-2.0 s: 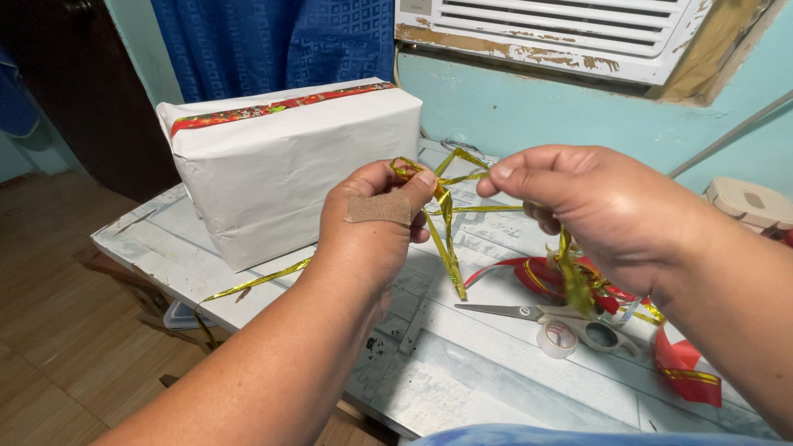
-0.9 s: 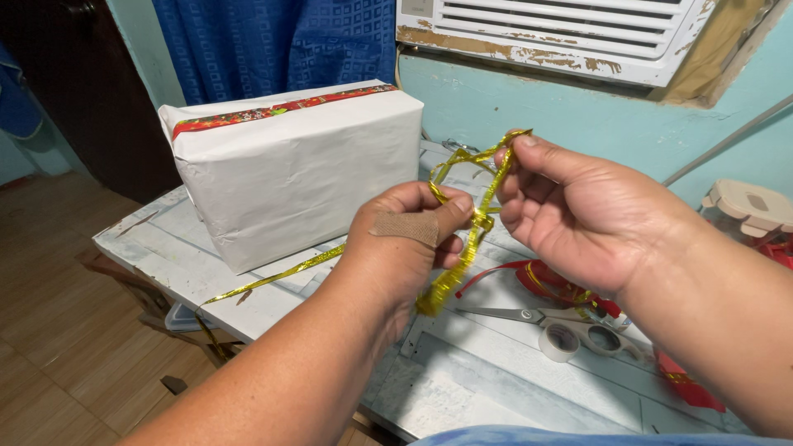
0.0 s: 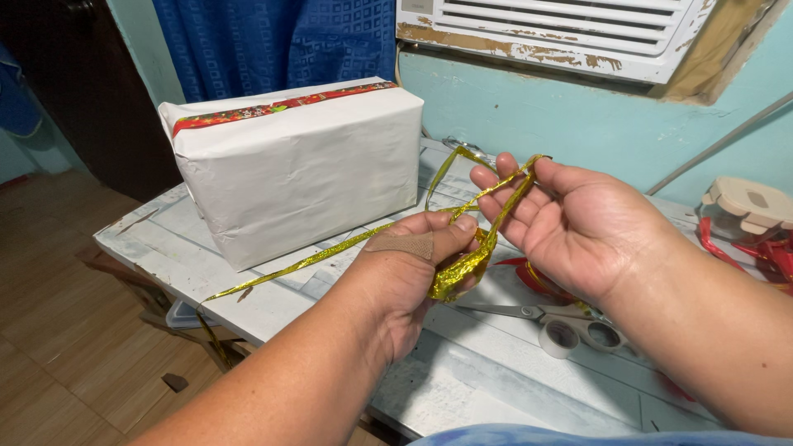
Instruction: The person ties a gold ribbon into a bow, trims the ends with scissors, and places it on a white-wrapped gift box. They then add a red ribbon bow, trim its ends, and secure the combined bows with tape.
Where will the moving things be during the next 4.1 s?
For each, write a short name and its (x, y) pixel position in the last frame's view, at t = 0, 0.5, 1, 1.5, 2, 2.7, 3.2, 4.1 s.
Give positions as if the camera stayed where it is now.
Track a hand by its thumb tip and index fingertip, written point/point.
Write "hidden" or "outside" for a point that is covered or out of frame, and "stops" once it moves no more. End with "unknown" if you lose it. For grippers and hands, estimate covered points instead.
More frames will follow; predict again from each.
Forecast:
gold ribbon: (486, 233) (505, 217) (488, 191) (482, 187) (479, 187) (478, 206) (463, 193) (470, 210)
left hand: (471, 220)/(467, 227) (469, 189)/(484, 196) (472, 178)/(480, 171) (477, 190)/(471, 175) (487, 198)/(474, 176) (485, 199)/(469, 198) (471, 181)/(459, 182) (466, 202)/(464, 219)
right hand: (550, 165)/(521, 168) (539, 155)/(532, 169) (509, 162)/(502, 170) (502, 164)/(485, 166) (491, 172)/(478, 172) (482, 181)/(473, 189) (471, 210)/(458, 197) (482, 191)/(484, 202)

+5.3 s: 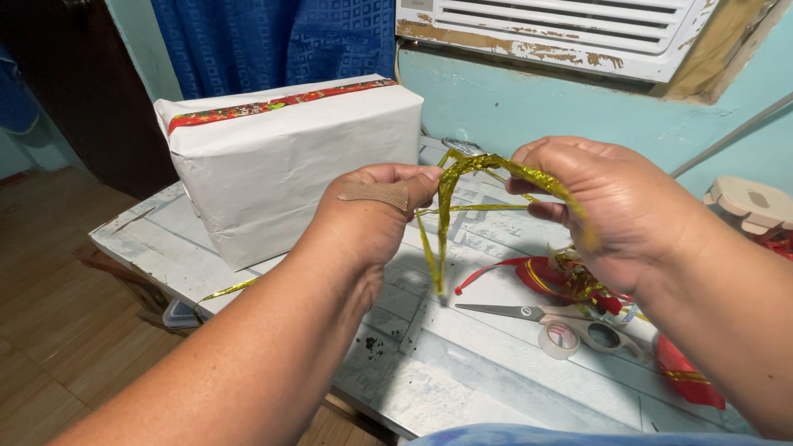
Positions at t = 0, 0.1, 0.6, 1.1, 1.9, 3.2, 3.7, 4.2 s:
gold ribbon: (456, 171) (454, 166) (437, 176) (456, 177) (458, 192) (459, 166) (429, 188) (425, 224)
clear tape roll: (559, 339) (559, 339) (559, 339) (559, 339) (559, 339) (559, 339) (559, 339) (545, 329)
left hand: (438, 172)/(441, 183) (430, 173)/(432, 181) (408, 170)/(414, 181) (421, 153)/(450, 180) (448, 192)/(404, 112) (456, 152)/(455, 192) (428, 181)/(435, 181) (427, 233)/(426, 222)
right hand: (524, 154)/(513, 169) (521, 162)/(513, 179) (519, 169)/(511, 177) (506, 171)/(502, 173) (480, 193)/(471, 208) (488, 180)/(471, 198) (511, 176)/(500, 144) (531, 337)/(508, 299)

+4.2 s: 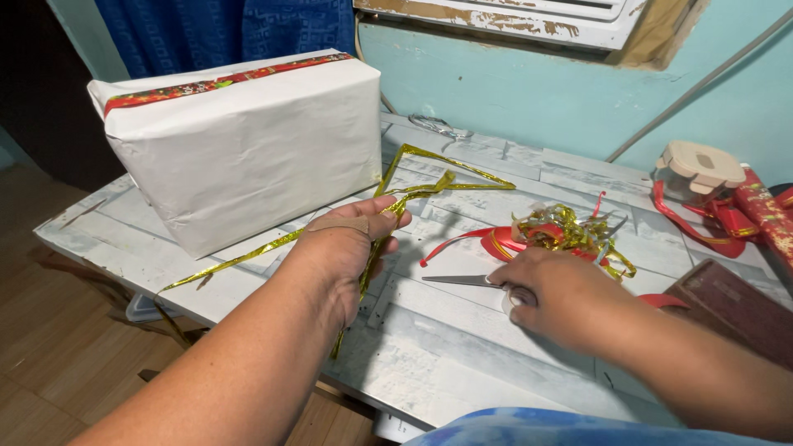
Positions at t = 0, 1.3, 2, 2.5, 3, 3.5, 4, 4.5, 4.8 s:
gold ribbon: (399, 204) (402, 192) (433, 200) (442, 204) (435, 201) (437, 184) (433, 186) (424, 188) (437, 182)
white-handled scissors: (498, 282) (542, 207) (502, 220) (505, 218) (507, 219) (498, 233) (519, 218) (505, 231) (517, 206)
clear tape roll: (519, 301) (485, 322) stops
left hand: (401, 213)/(400, 202) (406, 200)/(402, 200) (435, 213)/(434, 222) (410, 183)/(412, 204) (386, 158)/(400, 167) (432, 187)/(438, 197) (423, 178)/(425, 188) (408, 172)/(414, 183) (433, 173)/(433, 187)
right hand: (509, 310)/(486, 275) (518, 207)/(518, 203) (444, 175)/(458, 189) (455, 192)/(459, 203) (456, 194)/(475, 199) (452, 183)/(459, 204) (463, 173)/(475, 194) (451, 204)/(448, 228) (457, 153)/(461, 179)

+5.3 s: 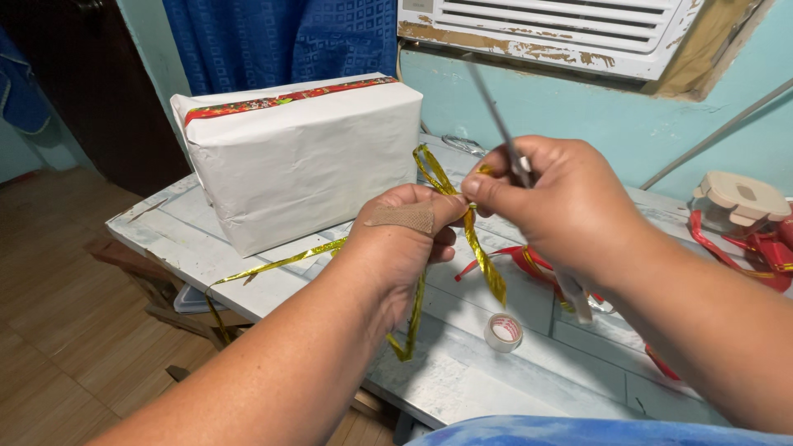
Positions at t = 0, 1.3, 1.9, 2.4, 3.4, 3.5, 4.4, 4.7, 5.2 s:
gold ribbon: (468, 208) (430, 206) (473, 203) (478, 197) (484, 218) (484, 210) (493, 213) (490, 206) (480, 197)
white-handled scissors: (530, 192) (489, 288) stops
left hand: (466, 196)/(456, 209) (432, 208)/(428, 212) (472, 200)/(472, 202) (477, 199)/(478, 204) (488, 214)/(483, 230) (492, 206)/(483, 227) (493, 210)/(482, 230) (483, 211)/(491, 218) (457, 200)/(458, 203)
right hand: (469, 189)/(477, 188) (467, 212)/(452, 213) (478, 176)/(476, 188) (493, 151)/(493, 167) (496, 210)/(516, 238) (497, 202)/(515, 228) (505, 189)/(513, 222) (518, 138)/(563, 172) (536, 145)/(551, 180)

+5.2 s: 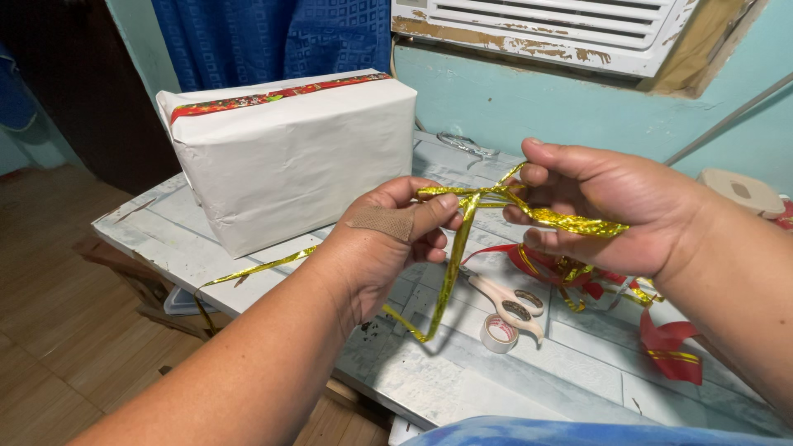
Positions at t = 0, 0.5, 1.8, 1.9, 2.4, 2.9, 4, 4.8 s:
gold ribbon: (478, 196) (483, 176) (499, 199) (502, 191) (492, 198) (475, 181) (472, 218) (432, 250)
left hand: (456, 199)/(456, 202) (437, 179)/(448, 195) (422, 173)/(428, 196) (427, 170)/(428, 189) (418, 175)/(419, 195) (408, 161)/(405, 180) (466, 223)/(436, 191) (437, 223)/(423, 213)
right hand: (534, 143)/(550, 177) (551, 129)/(555, 163) (580, 105)/(518, 156) (581, 94)/(518, 147) (539, 135)/(509, 171) (549, 133)/(535, 153) (527, 183)/(508, 180) (497, 332)/(518, 285)

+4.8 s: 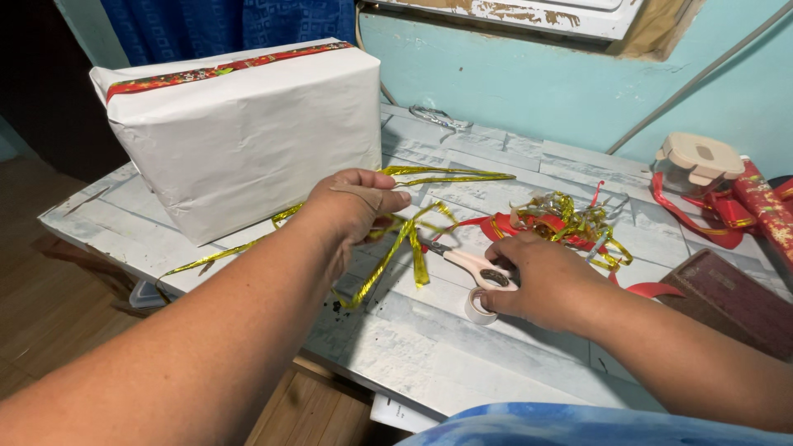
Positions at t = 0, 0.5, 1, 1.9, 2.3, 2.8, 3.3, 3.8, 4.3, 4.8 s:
gold ribbon: (406, 225) (367, 243) (370, 246) (381, 147) (388, 145) (388, 137) (332, 121) (333, 131) (339, 133) (338, 147)
white-handled scissors: (468, 261) (469, 265) (484, 254) (455, 242) (449, 244) (455, 253) (460, 222) (444, 198) (439, 211) (442, 204)
left hand: (410, 198)/(396, 188) (341, 186)/(340, 190) (370, 249)/(358, 245) (383, 149)/(368, 148) (391, 150)/(380, 148) (389, 138)/(376, 138) (336, 112)/(341, 128) (339, 125)/(345, 140) (342, 126)/(352, 140) (340, 141)/(353, 156)
right hand: (474, 304)/(494, 257) (487, 284)/(503, 264) (512, 280)/(504, 267) (469, 292)/(473, 271) (460, 293)/(468, 274) (474, 302)/(478, 277) (485, 258)/(470, 285) (454, 223)/(435, 255) (455, 233)/(438, 269) (452, 236)/(445, 261)

